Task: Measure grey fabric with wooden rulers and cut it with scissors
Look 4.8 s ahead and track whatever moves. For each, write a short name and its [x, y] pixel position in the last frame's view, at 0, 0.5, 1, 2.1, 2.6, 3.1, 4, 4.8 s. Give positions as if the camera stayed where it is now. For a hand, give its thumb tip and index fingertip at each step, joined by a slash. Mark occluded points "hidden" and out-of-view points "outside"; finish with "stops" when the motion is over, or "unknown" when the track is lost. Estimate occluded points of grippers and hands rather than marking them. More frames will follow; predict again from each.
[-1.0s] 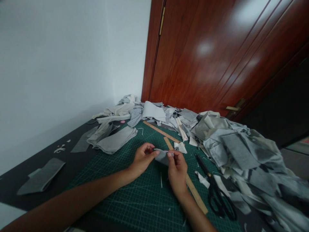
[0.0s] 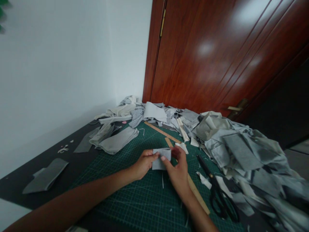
small light grey fabric piece: [161, 159] [162, 161] [158, 164] [161, 161] [159, 161] [163, 159] [160, 157] [160, 157]
left hand: [162, 154]/[166, 156] [161, 154]/[164, 158] [167, 162]/[164, 157] [155, 141]/[154, 139] [155, 144]/[152, 153] [164, 153]/[164, 159] [159, 148]/[155, 155] [162, 151]/[161, 153]
right hand: [164, 156]/[172, 148] [169, 152]/[167, 157] [166, 155]/[164, 160] [169, 153]/[167, 158] [168, 154]/[166, 158] [172, 153]/[170, 157] [167, 153]/[165, 157] [165, 154]/[166, 147]

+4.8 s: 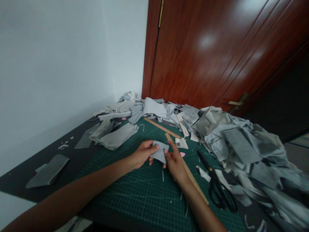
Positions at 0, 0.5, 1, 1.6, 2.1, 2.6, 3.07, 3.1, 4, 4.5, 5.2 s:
small light grey fabric piece: [160, 151] [158, 149] [160, 153] [160, 155] [161, 156] [162, 156] [163, 157] [163, 157] [158, 152] [160, 150] [162, 153]
left hand: [162, 146]/[160, 148] [159, 143]/[156, 145] [161, 152]/[161, 149] [163, 148]/[163, 152] [163, 148]/[162, 155] [163, 149]/[164, 153] [164, 150]/[164, 155] [164, 149]/[164, 155] [156, 137]/[163, 155] [161, 146]/[163, 146] [162, 147]/[165, 145]
right hand: [165, 149]/[165, 142] [161, 158]/[159, 148] [165, 150]/[163, 153] [166, 148]/[166, 154] [170, 146]/[172, 155] [171, 146]/[170, 156] [171, 146]/[169, 155] [171, 146]/[169, 154] [163, 155]/[162, 154] [153, 162]/[156, 158] [170, 147]/[170, 148]

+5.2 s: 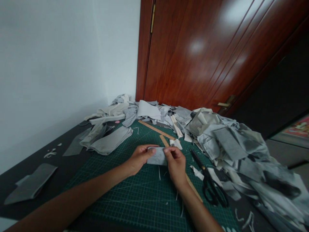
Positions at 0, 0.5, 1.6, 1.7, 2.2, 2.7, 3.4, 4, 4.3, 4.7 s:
left hand: [157, 150]/[160, 148] [158, 153]/[161, 154] [156, 150]/[154, 153] [155, 149]/[155, 152] [155, 150]/[151, 157] [157, 153]/[154, 156] [155, 149]/[152, 153] [159, 156]/[158, 156] [161, 159]/[161, 157] [160, 156]/[163, 157]
right hand: [165, 150]/[165, 151] [163, 152]/[162, 152] [155, 153]/[159, 151] [155, 153]/[155, 152] [164, 150]/[161, 153] [163, 151]/[159, 156] [163, 150]/[161, 154] [168, 148]/[164, 156] stops

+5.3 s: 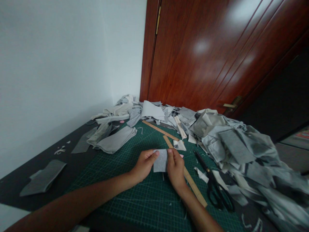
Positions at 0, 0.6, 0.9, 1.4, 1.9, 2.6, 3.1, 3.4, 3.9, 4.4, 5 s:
small light grey fabric piece: [161, 160] [160, 160] [160, 161] [161, 161] [161, 159] [157, 169] [154, 168] [155, 168] [158, 165] stops
left hand: [161, 152]/[163, 159] [160, 151]/[160, 158] [160, 151]/[160, 159] [162, 151]/[162, 161] [161, 150]/[160, 158] [163, 156]/[160, 164] [162, 156]/[157, 164] [164, 157]/[157, 166] [164, 155]/[163, 164] [163, 155]/[163, 164] [165, 159]/[160, 166]
right hand: [170, 150]/[166, 157] [169, 150]/[166, 159] [170, 150]/[167, 159] [171, 150]/[168, 160] [171, 150]/[164, 154] [164, 166]/[159, 161] [158, 170]/[158, 167] [158, 168]/[157, 166] [158, 162]/[160, 164] [157, 160]/[162, 158] [162, 160]/[162, 158]

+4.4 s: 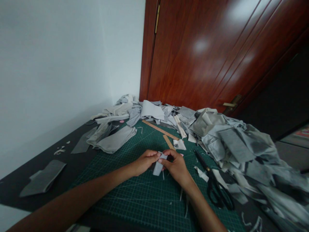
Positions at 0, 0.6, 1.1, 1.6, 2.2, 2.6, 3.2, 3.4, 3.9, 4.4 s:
small light grey fabric piece: [159, 165] [158, 165] [159, 166] [159, 166] [159, 166] [158, 166] [163, 155] stops
left hand: [162, 154]/[163, 164] [165, 159]/[160, 165] [165, 157]/[163, 167] [164, 157]/[163, 166] [166, 157]/[163, 168] [166, 158]/[163, 166] [161, 154]/[160, 159] [164, 154]/[162, 153] [160, 149]/[158, 153] [161, 150]/[161, 154]
right hand: [157, 160]/[162, 157] [162, 159]/[162, 158] [163, 155]/[161, 155] [163, 156]/[161, 151] [163, 155]/[163, 157] [163, 154]/[163, 158] [163, 154]/[163, 156] [168, 151]/[168, 155] [167, 151]/[169, 156] [165, 151]/[166, 157]

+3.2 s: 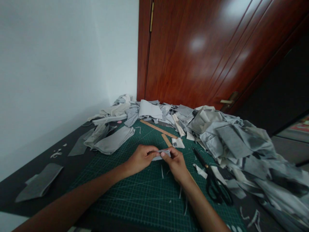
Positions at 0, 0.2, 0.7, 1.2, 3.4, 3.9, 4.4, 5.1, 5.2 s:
long dark grey fabric strip: [100, 133] [100, 133] [100, 133] [100, 133] [103, 128] [140, 132] [161, 160] [162, 164] [163, 163]
left hand: [159, 154]/[158, 159] [162, 153]/[160, 152] [158, 149]/[156, 152] [159, 149]/[160, 153] [121, 128]/[120, 126] [135, 127]/[139, 120] [162, 154]/[163, 141] [160, 154]/[158, 143] [160, 154]/[158, 144]

